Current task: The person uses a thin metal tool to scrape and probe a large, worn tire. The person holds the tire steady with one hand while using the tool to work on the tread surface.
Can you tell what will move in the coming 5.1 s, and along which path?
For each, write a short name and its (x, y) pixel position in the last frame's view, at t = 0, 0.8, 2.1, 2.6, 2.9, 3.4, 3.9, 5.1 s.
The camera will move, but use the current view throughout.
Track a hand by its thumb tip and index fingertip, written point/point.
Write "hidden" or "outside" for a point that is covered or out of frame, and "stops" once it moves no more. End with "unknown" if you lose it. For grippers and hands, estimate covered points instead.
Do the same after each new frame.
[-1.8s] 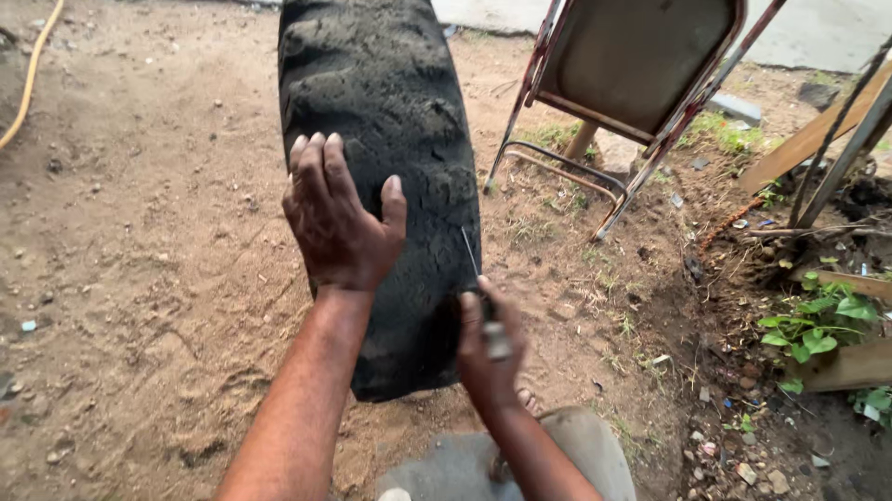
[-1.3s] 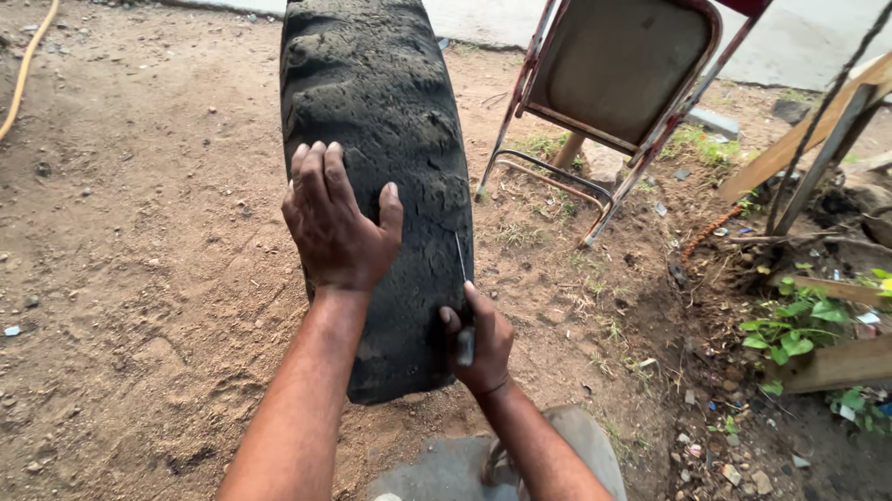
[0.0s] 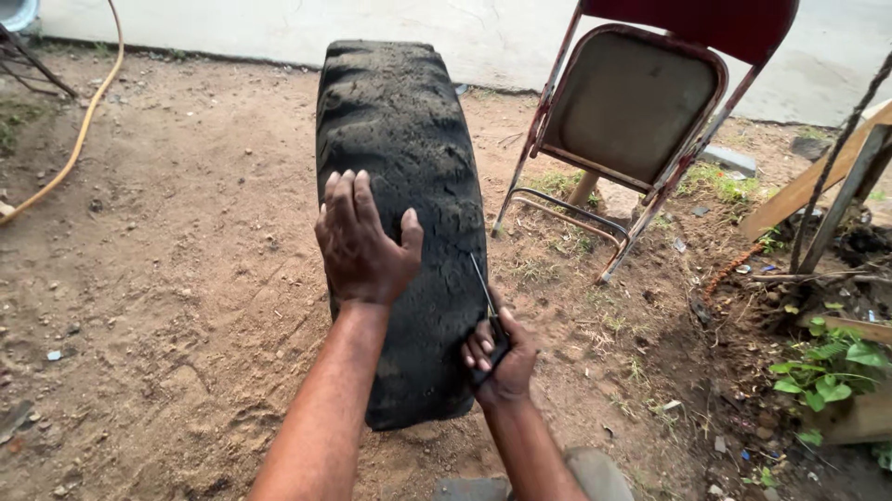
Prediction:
thin metal probe tool with black T-handle: (492, 315) (501, 306) (465, 306) (468, 310) (495, 284) (503, 220) (503, 228) (463, 296)
right hand: (503, 312)/(485, 284) (507, 307)/(495, 291) (460, 306)/(473, 284) (458, 314)/(472, 291) (492, 296)/(490, 274) (501, 226)/(504, 221) (502, 243)/(510, 248) (453, 295)/(472, 273)

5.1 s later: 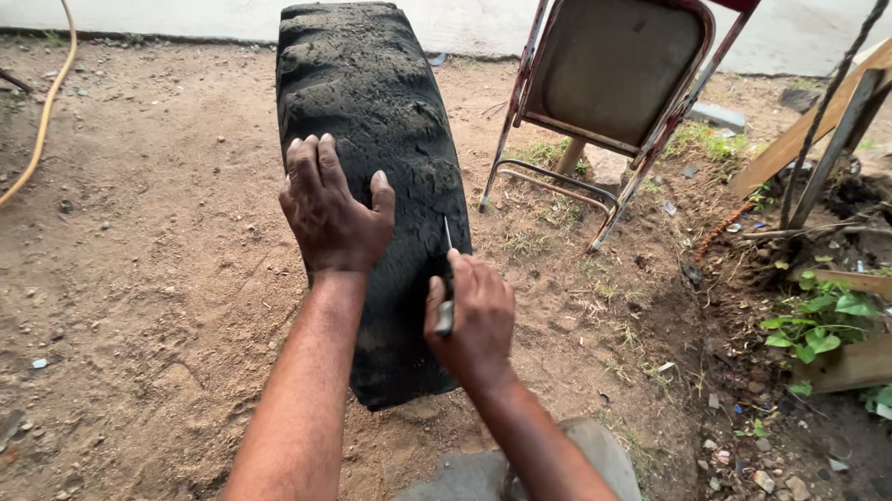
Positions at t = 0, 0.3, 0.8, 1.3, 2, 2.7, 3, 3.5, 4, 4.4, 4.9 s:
thin metal probe tool with black T-handle: (449, 276) (438, 276) (444, 279) (451, 293) (474, 306) (474, 306) (474, 306) (474, 306) (479, 296) (477, 297) (454, 279)
left hand: (373, 178)/(321, 136) (373, 178)/(321, 136) (373, 181)/(321, 140) (375, 193)/(326, 153) (379, 198)/(329, 157) (369, 196)/(321, 154) (376, 198)/(327, 157) stops
right hand: (439, 275)/(457, 251) (415, 286)/(444, 252) (426, 287)/(451, 252) (443, 299)/(458, 260) (438, 382)/(527, 315) (455, 362)/(520, 306) (453, 350)/(525, 288) (466, 355)/(521, 297) (462, 310)/(501, 271) (483, 343)/(473, 302) (443, 324)/(465, 277)

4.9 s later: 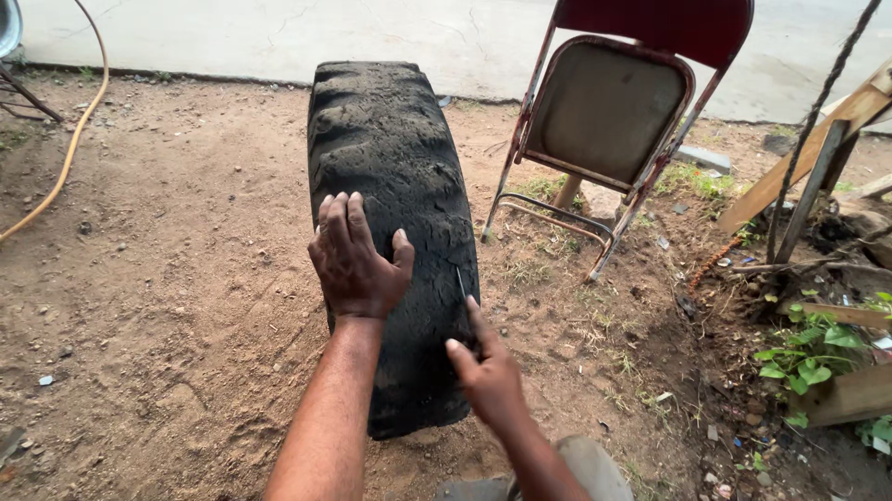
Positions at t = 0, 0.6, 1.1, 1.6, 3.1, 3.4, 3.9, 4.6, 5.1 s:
thin metal probe tool with black T-handle: (467, 309) (467, 308) (473, 312) (464, 313) (500, 324) (534, 282) (523, 240) (508, 304) (524, 323)
right hand: (456, 351)/(476, 307) (460, 330)/(467, 294) (478, 319)/(473, 309) (456, 313)/(468, 298) (513, 321)/(499, 330) (530, 277)/(538, 293) (509, 235)/(535, 246) (502, 324)/(493, 304) (517, 338)/(520, 314)

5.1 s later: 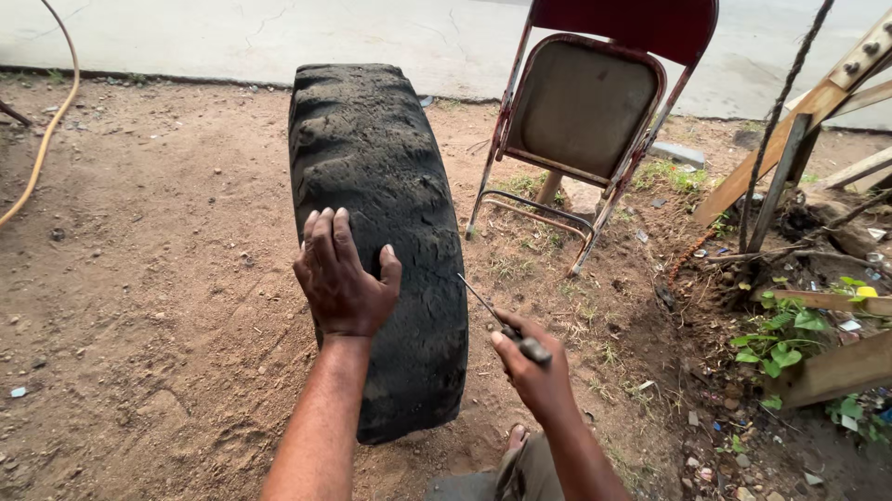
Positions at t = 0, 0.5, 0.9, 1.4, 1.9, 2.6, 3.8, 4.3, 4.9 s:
thin metal probe tool with black T-handle: (503, 324) (476, 313) (512, 249) (481, 305) (452, 304) (467, 311) (506, 253) (496, 312) (506, 287)
left hand: (382, 249)/(340, 211) (382, 245)/(338, 205) (371, 238)/(328, 198) (373, 223)/(331, 184) (366, 222)/(320, 183) (370, 226)/(326, 185) (375, 239)/(333, 198) (365, 234)/(329, 196) (368, 240)/(334, 202)
right hand: (497, 339)/(500, 315) (507, 337)/(479, 302) (515, 251)/(500, 248) (488, 313)/(480, 301) (442, 312)/(454, 292) (468, 315)/(463, 304) (517, 254)/(510, 253) (497, 313)/(489, 305) (502, 302)/(498, 289)

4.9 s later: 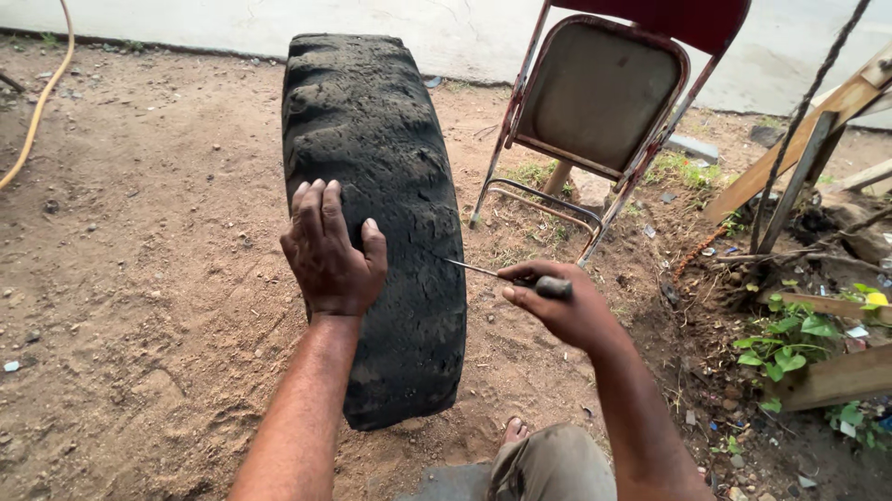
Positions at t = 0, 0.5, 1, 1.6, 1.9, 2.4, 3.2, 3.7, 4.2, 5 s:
thin metal probe tool with black T-handle: (510, 278) (464, 314) (460, 340) (474, 336) (478, 343) (475, 343) (464, 321) (486, 293) (478, 295) (487, 269)
left hand: (366, 224)/(330, 182) (374, 239)/(339, 196) (372, 238)/(332, 195) (373, 238)/(338, 197) (370, 243)/(334, 202) (373, 243)/(339, 203) (363, 226)/(327, 188) (359, 218)/(323, 178) (355, 215)/(321, 175) (362, 218)/(332, 180)
right hand: (506, 294)/(501, 280) (475, 323)/(469, 307) (455, 348)/(463, 329) (464, 353)/(472, 326) (470, 353)/(477, 330) (465, 353)/(472, 327) (464, 329)/(461, 310) (484, 302)/(480, 294) (473, 307)/(473, 300) (478, 280)/(476, 270)

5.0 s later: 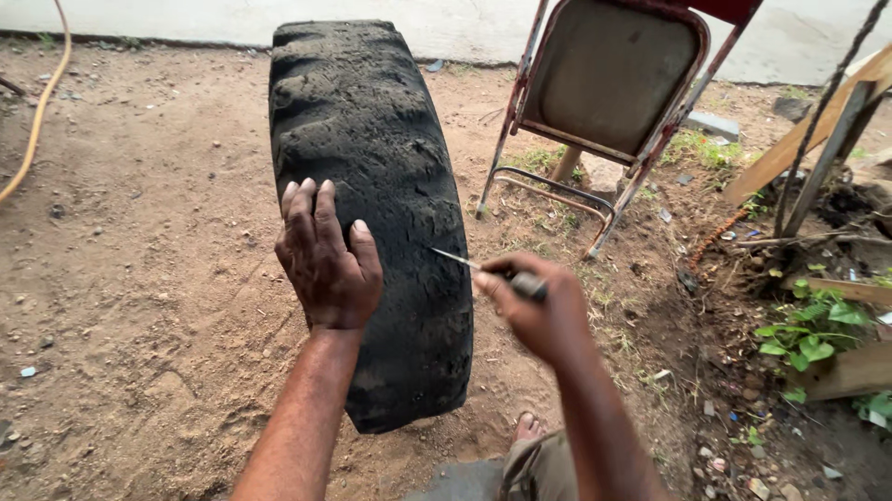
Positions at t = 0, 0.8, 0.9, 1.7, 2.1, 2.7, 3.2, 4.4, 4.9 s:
thin metal probe tool with black T-handle: (492, 273) (463, 319) (450, 323) (481, 326) (464, 333) (502, 314) (486, 312) (491, 277) (429, 315)
left hand: (359, 223)/(325, 184) (352, 225)/(321, 185) (352, 226)/(323, 185) (357, 229)/(292, 203) (367, 244)/(302, 216) (364, 240)/(302, 214) (360, 234)/(298, 206) (354, 217)/(292, 191) (351, 217)/(290, 191)
right hand: (482, 285)/(480, 274) (453, 321)/(456, 309) (439, 326)/(450, 310) (478, 340)/(478, 311) (464, 347)/(468, 311) (506, 310)/(499, 302) (490, 308)/(489, 309) (491, 282)/(485, 281) (425, 330)/(435, 307)

